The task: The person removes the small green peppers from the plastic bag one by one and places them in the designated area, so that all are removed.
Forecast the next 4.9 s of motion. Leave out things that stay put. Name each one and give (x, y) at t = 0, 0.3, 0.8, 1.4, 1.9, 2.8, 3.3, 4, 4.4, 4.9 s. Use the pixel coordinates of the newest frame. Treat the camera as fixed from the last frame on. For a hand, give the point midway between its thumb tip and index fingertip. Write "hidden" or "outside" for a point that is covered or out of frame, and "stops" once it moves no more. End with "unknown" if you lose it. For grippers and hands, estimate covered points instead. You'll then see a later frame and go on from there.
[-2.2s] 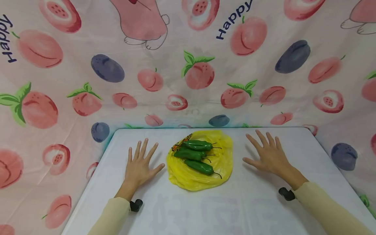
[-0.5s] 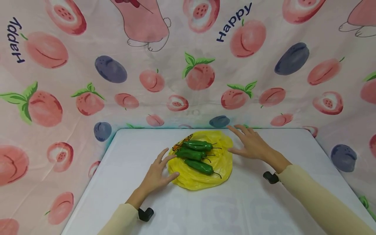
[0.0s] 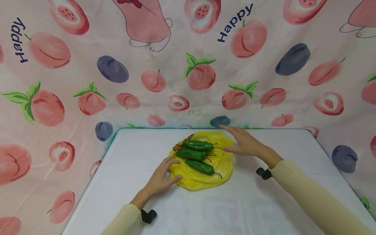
slender green pepper: (200, 146) (200, 146) (200, 146) (200, 146) (197, 146) (197, 145) (197, 145) (199, 140) (205, 140) (211, 139)
right hand: (222, 138) (216, 138) (209, 138) (201, 141) (198, 144) (198, 146) (198, 146) (201, 142) (207, 141) (212, 141)

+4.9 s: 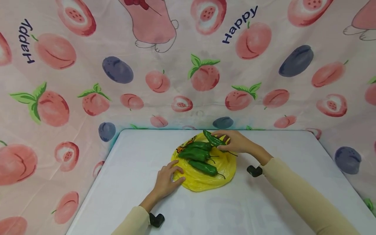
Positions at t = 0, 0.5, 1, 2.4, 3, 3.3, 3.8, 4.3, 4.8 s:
slender green pepper: (214, 140) (223, 138) (232, 139) (241, 138) stops
right hand: (215, 142) (225, 140) (234, 140) (242, 138) stops

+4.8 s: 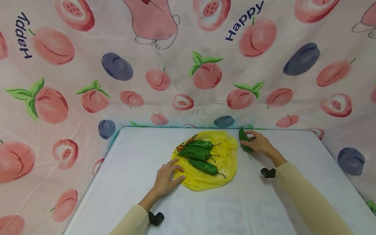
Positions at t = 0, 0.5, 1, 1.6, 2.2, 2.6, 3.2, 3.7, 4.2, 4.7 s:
right hand: (243, 138) (245, 138) (246, 136) (238, 130) (217, 131) (206, 136) (194, 145) (191, 151) (190, 154) (191, 156)

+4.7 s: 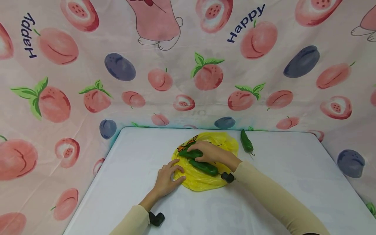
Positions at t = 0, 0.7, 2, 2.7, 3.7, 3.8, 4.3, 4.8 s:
large green pepper: (192, 154) (193, 152) (207, 141) (221, 138) (246, 136) (248, 135) (255, 133) (259, 134)
right hand: (192, 156) (192, 153) (209, 143) (222, 139) (247, 135) (249, 135) (256, 133) (260, 133)

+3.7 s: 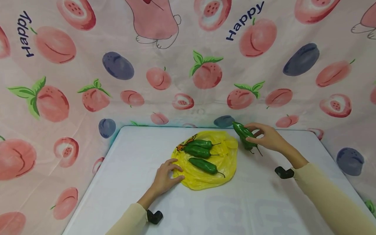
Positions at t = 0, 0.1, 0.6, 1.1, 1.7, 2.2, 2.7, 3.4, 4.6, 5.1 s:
large green pepper: (245, 134) (247, 134) (254, 132) (258, 133) (260, 137) (258, 140) stops
right hand: (246, 134) (248, 133) (255, 131) (259, 131) (261, 134) (259, 137) stops

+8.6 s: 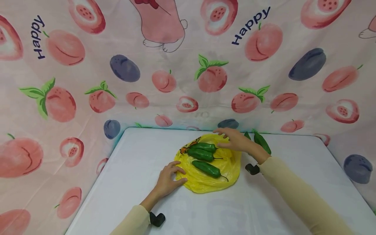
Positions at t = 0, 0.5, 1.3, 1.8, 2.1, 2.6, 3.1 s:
right hand: (216, 139) (208, 143) (204, 147) (204, 147) (204, 147) (206, 147) (211, 147)

